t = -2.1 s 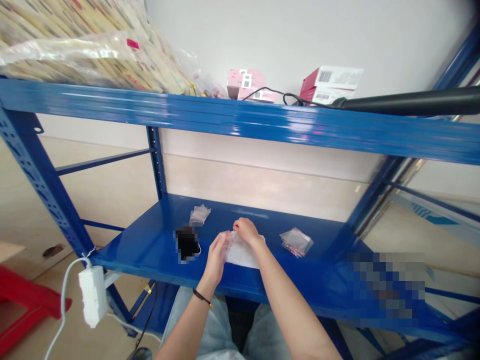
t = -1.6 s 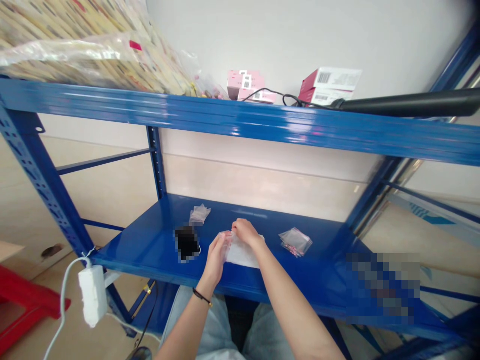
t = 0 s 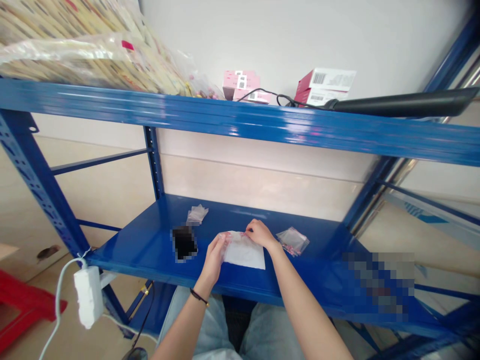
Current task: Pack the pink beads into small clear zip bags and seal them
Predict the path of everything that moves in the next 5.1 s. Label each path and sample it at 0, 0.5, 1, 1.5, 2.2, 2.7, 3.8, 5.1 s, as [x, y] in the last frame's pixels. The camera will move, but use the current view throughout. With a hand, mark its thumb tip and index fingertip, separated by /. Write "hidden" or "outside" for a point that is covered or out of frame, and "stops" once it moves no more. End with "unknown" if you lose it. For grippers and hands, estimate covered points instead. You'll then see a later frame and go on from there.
small clear zip bag: [227, 241] [226, 240] [227, 241] [227, 247] [222, 306] [204, 282] [220, 307] [238, 311]
left hand: [226, 235]/[231, 235] [225, 234]/[231, 235] [226, 236]/[232, 235] [225, 238]/[233, 238] [226, 283]/[235, 299] [199, 263]/[214, 268] [225, 286]/[238, 295] [232, 300]/[234, 305]
right hand: [248, 232]/[246, 234] [247, 232]/[245, 235] [235, 227]/[234, 229] [241, 239]/[231, 238] [239, 308]/[231, 302] [227, 230]/[225, 229] [242, 325]/[227, 306] [253, 300]/[251, 309]

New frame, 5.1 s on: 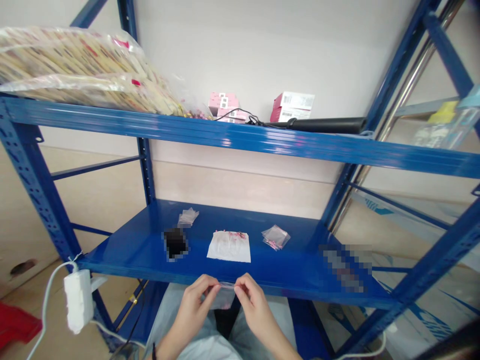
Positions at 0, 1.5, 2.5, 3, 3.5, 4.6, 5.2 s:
small clear zip bag: [224, 296] [226, 320] [276, 234] [274, 235] [272, 234] hidden hidden
small clear zip bag: hidden hidden hidden hidden [191, 214] [222, 278] [219, 294]
left hand: [219, 286]/[220, 292] [229, 301]/[229, 315] [214, 265]/[216, 266] [180, 219]/[181, 216] [186, 217]/[190, 220] [227, 288]/[234, 269] [228, 320]/[235, 281]
right hand: [237, 285]/[236, 294] [230, 305]/[233, 314] [283, 228]/[285, 237] [284, 229]/[285, 226] [281, 231]/[279, 233] [236, 308]/[219, 289] [239, 312]/[222, 308]

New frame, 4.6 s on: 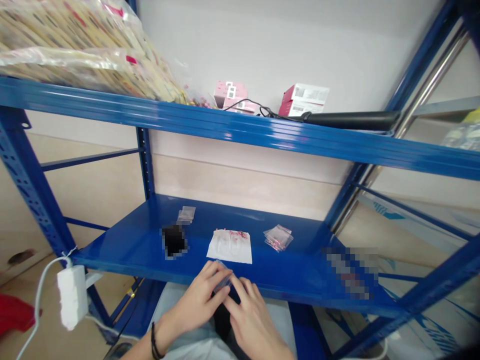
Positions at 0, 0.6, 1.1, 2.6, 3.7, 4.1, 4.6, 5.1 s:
small clear zip bag: [223, 281] [219, 298] [225, 245] stops
left hand: [228, 293]/[236, 272] [228, 328]/[237, 285] [229, 251]/[233, 239] [227, 241]/[229, 234] [228, 241]/[231, 232] [228, 241]/[231, 235] stops
right hand: [236, 313]/[219, 292] [240, 318]/[222, 313] [251, 235]/[246, 232] [250, 237]/[245, 235] [231, 234]/[227, 236] [247, 226]/[242, 227] [245, 235]/[243, 238] [244, 235]/[242, 238]

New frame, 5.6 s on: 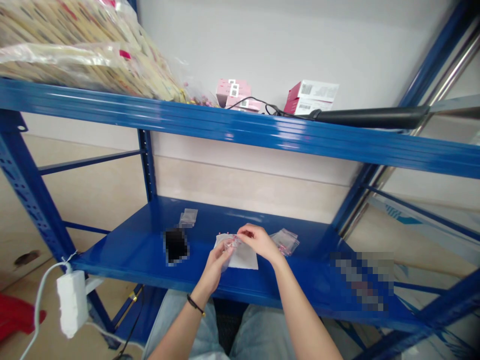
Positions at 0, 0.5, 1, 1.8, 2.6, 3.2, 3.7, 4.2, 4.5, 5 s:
small clear zip bag: [229, 250] [225, 249] [224, 251] [225, 253] [224, 253] [225, 255] [226, 257] [225, 260] [233, 258] [233, 283]
left hand: [234, 247]/[236, 240] [230, 246]/[233, 239] [229, 246]/[232, 239] [226, 244]/[231, 240] [225, 243]/[230, 241] [221, 242]/[229, 241] [224, 245]/[232, 244] [224, 245]/[234, 243] [231, 247]/[233, 249] [232, 270]/[233, 273]
right hand: [240, 235]/[237, 238] [244, 234]/[238, 235] [243, 244]/[236, 243] [233, 233]/[228, 229] [249, 241]/[246, 244] [245, 237]/[242, 239] [233, 241]/[229, 244] [234, 250]/[229, 252] [238, 253]/[239, 258] [244, 269]/[244, 275]

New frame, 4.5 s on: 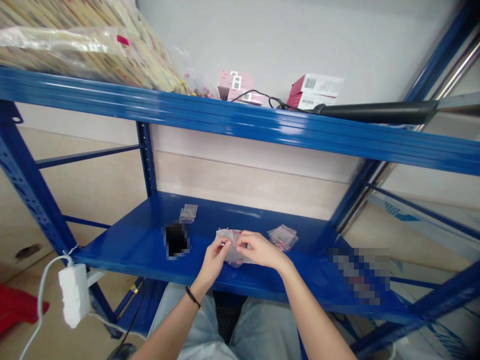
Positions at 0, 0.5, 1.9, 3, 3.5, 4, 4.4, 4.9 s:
small clear zip bag: [233, 253] [232, 277] [229, 295] hidden [288, 237] stops
small clear zip bag: hidden hidden hidden [190, 212] [191, 209] [217, 213] [226, 276] [229, 297]
left hand: [231, 242]/[233, 244] [232, 265]/[233, 267] [234, 274]/[232, 286] [182, 217]/[187, 210] [190, 214]/[191, 211] [213, 225]/[217, 221] [228, 289]/[242, 282] [236, 321]/[241, 280]
right hand: [238, 248]/[238, 253] [243, 264]/[244, 269] [233, 277]/[238, 286] unknown

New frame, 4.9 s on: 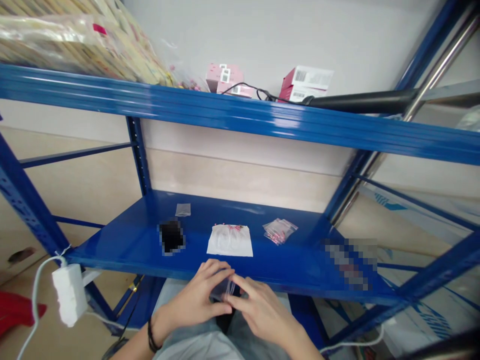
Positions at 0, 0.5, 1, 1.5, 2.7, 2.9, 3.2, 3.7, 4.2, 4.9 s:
small clear zip bag: [224, 289] [218, 289] [220, 229] [221, 235] stops
left hand: [231, 310]/[236, 272] [228, 310]/[233, 279] [220, 227]/[223, 221] [226, 232]/[228, 228] [225, 236]/[227, 230] [224, 235]/[227, 229] [226, 236]/[228, 231] [228, 238]/[230, 229] [223, 235]/[227, 229] [221, 234]/[225, 229]
right hand: [244, 306]/[224, 299] [247, 296]/[231, 290] [241, 228]/[237, 228] [238, 229]/[236, 232] [236, 229]/[235, 232] [237, 229]/[235, 232] [240, 226]/[236, 229] [227, 232]/[224, 235] [243, 220]/[237, 218] [241, 230]/[235, 230]

